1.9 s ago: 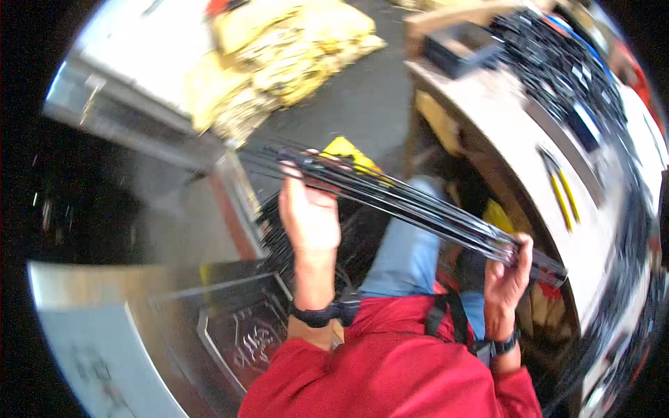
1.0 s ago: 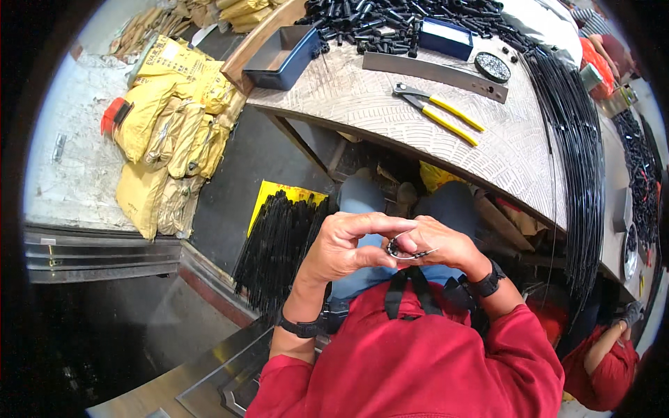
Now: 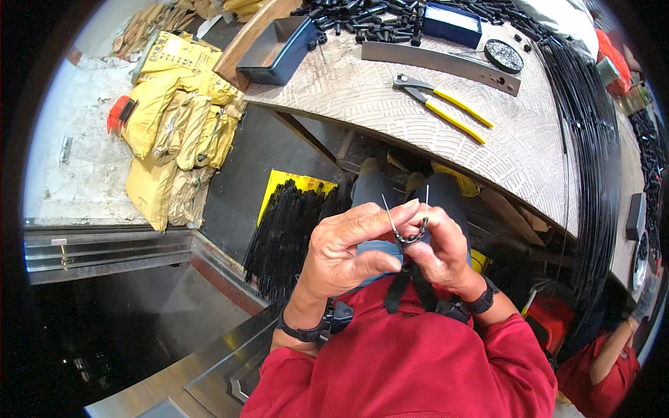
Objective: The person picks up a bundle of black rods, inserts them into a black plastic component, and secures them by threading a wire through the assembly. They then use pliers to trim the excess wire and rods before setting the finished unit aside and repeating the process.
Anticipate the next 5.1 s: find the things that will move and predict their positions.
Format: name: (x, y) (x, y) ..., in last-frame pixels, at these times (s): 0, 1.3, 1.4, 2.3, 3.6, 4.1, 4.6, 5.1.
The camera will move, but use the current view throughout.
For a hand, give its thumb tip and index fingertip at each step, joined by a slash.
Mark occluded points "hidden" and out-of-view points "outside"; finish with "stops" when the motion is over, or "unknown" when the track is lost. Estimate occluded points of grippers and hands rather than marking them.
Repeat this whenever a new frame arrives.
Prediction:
bundle of black rods: (411, 238) (351, 302) (344, 311) (354, 293) (359, 257) (364, 249) (364, 248) (359, 242)
thin silver wire: (408, 239) hidden hidden hidden (319, 264) (326, 204) (329, 203) (326, 198)
left hand: (406, 267)/(411, 202) (289, 358)/(331, 338) (276, 370)/(318, 357) (231, 380)/(268, 390) (349, 248)/(347, 259) (347, 219)/(346, 234) (348, 217)/(348, 231) (344, 213)/(345, 227)
right hand: (399, 249)/(401, 220) (370, 288)/(367, 282) (368, 294)/(365, 286) (380, 282)/(371, 273) (369, 245)/(374, 240) (369, 226)/(377, 225) (369, 226)/(377, 225) (363, 229)/(369, 223)

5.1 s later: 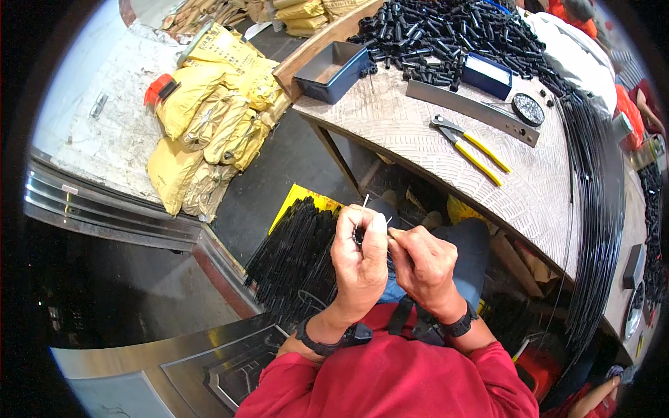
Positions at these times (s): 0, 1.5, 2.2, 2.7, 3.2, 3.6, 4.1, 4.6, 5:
bundle of black rods: (385, 251) (433, 239) (378, 211) (405, 207) (394, 210) (396, 231) (431, 176) (452, 182) (447, 178)
black plastic ring hub: hidden hidden hidden hidden (403, 84) (415, 105) (441, 162) (461, 163) (458, 164)
thin silver wire: (365, 206) (424, 229) (363, 203) (399, 208) (386, 210) (388, 233) (438, 183) (458, 187) (456, 182)
left hand: (378, 221)/(376, 234) (443, 259)/(435, 220) (382, 222)/(381, 209) (411, 220)/(420, 202) (397, 223)/(407, 204) (401, 242)/(411, 227) (446, 186)/(443, 170) (465, 193)/(461, 179) (461, 190)/(458, 174)
right hand: (388, 243)/(395, 237) (438, 244)/(454, 234) (535, 67)/(529, 63) (392, 71)/(387, 67) (407, 86)/(413, 84) (410, 128)/(407, 123) (437, 155)/(439, 153) (467, 159)/(464, 158) (467, 163)/(470, 160)

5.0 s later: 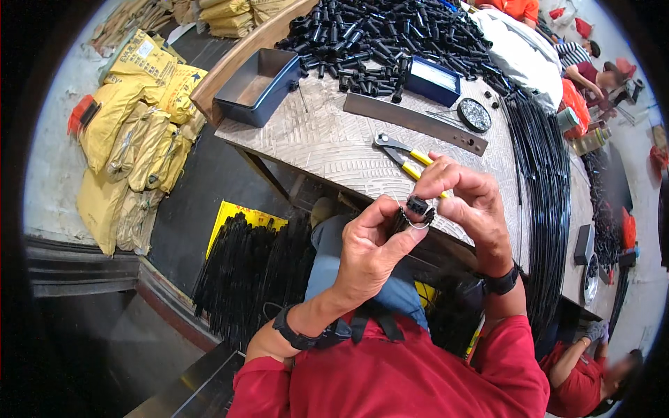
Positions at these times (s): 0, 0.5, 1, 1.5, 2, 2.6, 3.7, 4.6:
bundle of black rods: (406, 222) (392, 219) (388, 252) (387, 254) (386, 263) (372, 278) (380, 287) (368, 293)
black plastic ring hub: (417, 206) (402, 204) (402, 207) (399, 208) (401, 221) (366, 247) (359, 264) (347, 290)
thin silver wire: (416, 225) (402, 218) (400, 222) (393, 218) (395, 234) (365, 258) (348, 251) (338, 267)
left hand: (421, 232)/(417, 217) (404, 227)/(397, 208) (398, 234)/(392, 209) (395, 231)/(386, 199) (397, 244)/(392, 213) (355, 257)/(360, 233) (353, 288)/(359, 249) (338, 304)/(351, 278)
right hand: (428, 206)/(430, 200) (402, 230)/(407, 197) (407, 221)/(407, 201) (402, 217)/(407, 202) (400, 237)/(418, 188) (374, 266)/(380, 249) (366, 283)/(381, 263) (363, 305)/(371, 286)

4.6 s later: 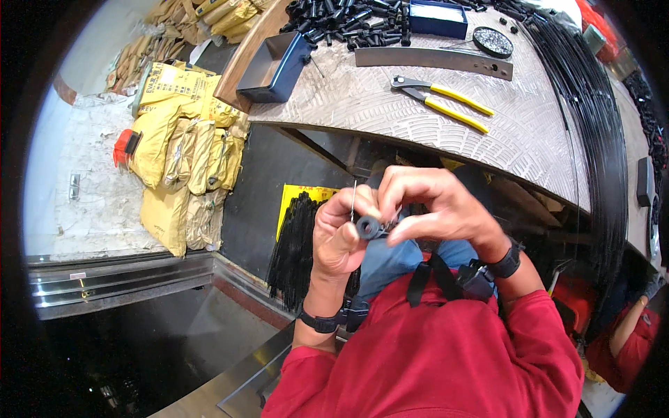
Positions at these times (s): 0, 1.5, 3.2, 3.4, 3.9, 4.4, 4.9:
bundle of black rods: (391, 228) (378, 236) (357, 229) (358, 222) (355, 223) (378, 275) (386, 271)
black plastic ring hub: (368, 227) (348, 237) (351, 221) (354, 214) (348, 216) (376, 268) (384, 264)
yellow-handled pliers: (437, 100) (437, 100) (429, 159) (428, 191) (424, 213) (436, 271) (437, 276)
thin silver wire: (354, 204) hidden (370, 235) (372, 226) (379, 219) (395, 268) (399, 264)
left hand: (352, 239)/(372, 215) (361, 246)/(351, 207) (346, 238)/(376, 228) (339, 230)/(376, 218) (342, 227)/(369, 208) (395, 308)/(402, 252) (402, 309)/(415, 259)
right hand: (388, 243)/(396, 222) (389, 242)/(396, 226) (467, 177)/(441, 146) (459, 165)/(427, 146) (447, 192)/(437, 179) (486, 306)/(455, 261) (489, 311)/(456, 265)

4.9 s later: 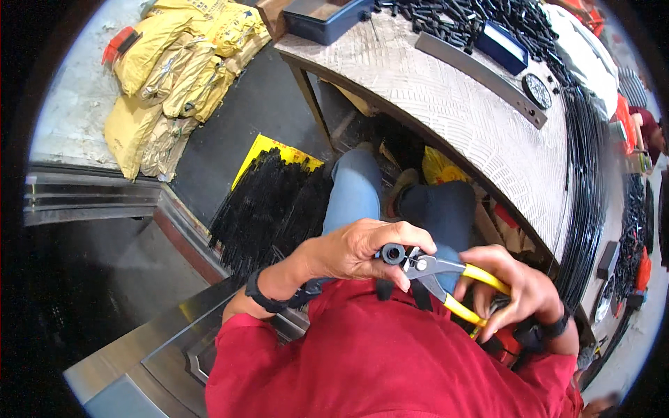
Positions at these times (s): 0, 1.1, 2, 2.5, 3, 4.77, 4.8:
bundle of black rods: (393, 261) (371, 224) (375, 208) (391, 217) (362, 186) (426, 218) (427, 218)
black plastic ring hub: (393, 253) (370, 215) (372, 199) (388, 206) (347, 170) (418, 202) (418, 201)
yellow-handled pliers: (450, 280) (428, 216) (423, 212) (429, 248) (464, 155) (512, 170) (516, 171)
thin silver wire: (409, 257) (390, 217) (395, 203) hidden hidden (436, 201) (436, 199)
left hand: (399, 305)/(429, 257) (392, 244)/(398, 192) (372, 214)/(399, 181) (373, 215)/(413, 202) (320, 167)/(374, 169) (424, 210)/(435, 195) (423, 209)/(436, 194)
right hand: (488, 323)/(464, 274) (470, 228)/(448, 192) (442, 230)/(437, 207) (467, 280)/(444, 294) (464, 211)/(442, 221) (435, 205)/(447, 194) (437, 203)/(450, 193)

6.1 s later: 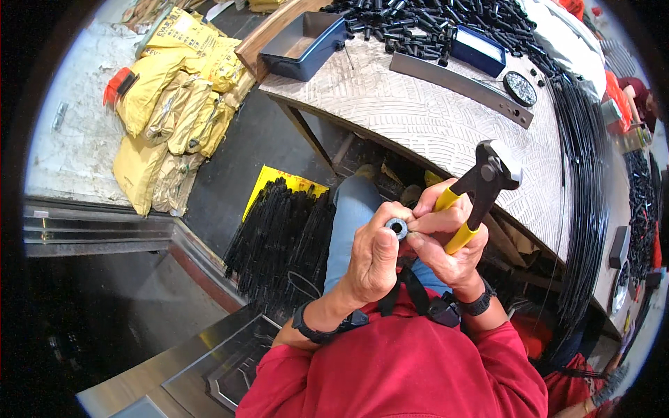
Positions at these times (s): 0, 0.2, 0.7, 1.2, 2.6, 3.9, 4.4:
bundle of black rods: (402, 245) (399, 245) (393, 248) (342, 233) (361, 238) (233, 198) hidden
black plastic ring hub: (396, 228) (393, 229) (386, 234) (328, 213) (350, 221) (234, 181) hidden
yellow-handled pliers: (473, 196) (472, 204) (467, 196) (411, 208) (410, 227) (494, 139) (484, 143)
left hand: (384, 233)/(411, 221) (379, 235)/(407, 222) (372, 240)/(400, 225) (305, 217)/(354, 210) (334, 226)/(378, 210) (237, 185)/(236, 172) (301, 218)/(286, 203)
right hand: (407, 236)/(416, 227) (403, 240)/(410, 230) (395, 243)/(405, 231) (435, 226)/(417, 205) (447, 246)/(424, 227) (479, 181)/(477, 134) (460, 190)/(460, 146)

